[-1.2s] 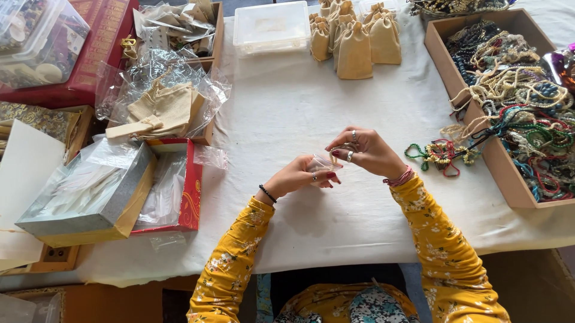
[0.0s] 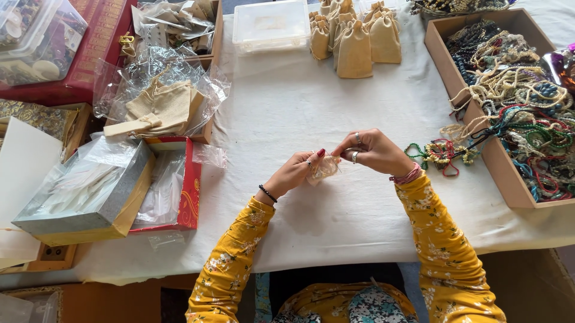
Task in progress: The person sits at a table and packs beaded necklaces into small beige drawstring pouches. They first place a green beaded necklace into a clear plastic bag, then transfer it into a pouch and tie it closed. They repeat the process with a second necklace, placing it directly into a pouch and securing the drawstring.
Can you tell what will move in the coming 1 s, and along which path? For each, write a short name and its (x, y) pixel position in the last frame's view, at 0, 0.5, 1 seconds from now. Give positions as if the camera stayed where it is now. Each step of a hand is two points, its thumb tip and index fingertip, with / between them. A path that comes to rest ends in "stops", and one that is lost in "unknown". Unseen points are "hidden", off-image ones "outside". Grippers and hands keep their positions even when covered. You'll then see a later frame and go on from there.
left hand: (321, 153)/(332, 164) (317, 147)/(327, 156) (324, 158)/(327, 152)
right hand: (345, 156)/(335, 154) (334, 153)/(324, 146) (346, 144)/(338, 140)

